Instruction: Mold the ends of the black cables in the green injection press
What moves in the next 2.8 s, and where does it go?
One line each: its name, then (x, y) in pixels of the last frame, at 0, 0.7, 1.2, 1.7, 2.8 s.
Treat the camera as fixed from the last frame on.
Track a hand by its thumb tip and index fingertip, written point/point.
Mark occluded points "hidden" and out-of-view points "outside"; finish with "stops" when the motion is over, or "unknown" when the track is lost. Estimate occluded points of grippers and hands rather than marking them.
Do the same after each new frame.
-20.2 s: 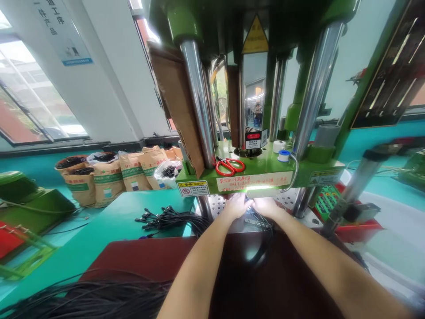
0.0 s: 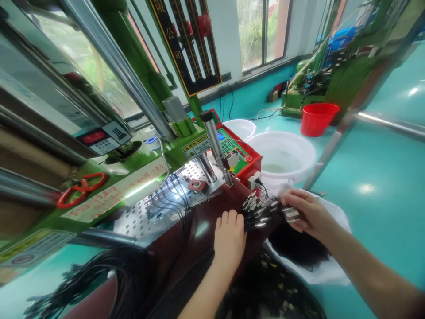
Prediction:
black cable bundle with silver connectors: (251, 223) (224, 208) (231, 211) (234, 210) (242, 209)
left hand: (241, 227)/(240, 220) (221, 203)/(228, 210) (228, 207)/(230, 210) (229, 207)/(230, 211) (234, 212)/(233, 217)
right hand: (284, 192)/(284, 202) (226, 202)/(225, 201) (233, 198)/(233, 199) (250, 185)/(255, 191) (260, 189)/(264, 189)

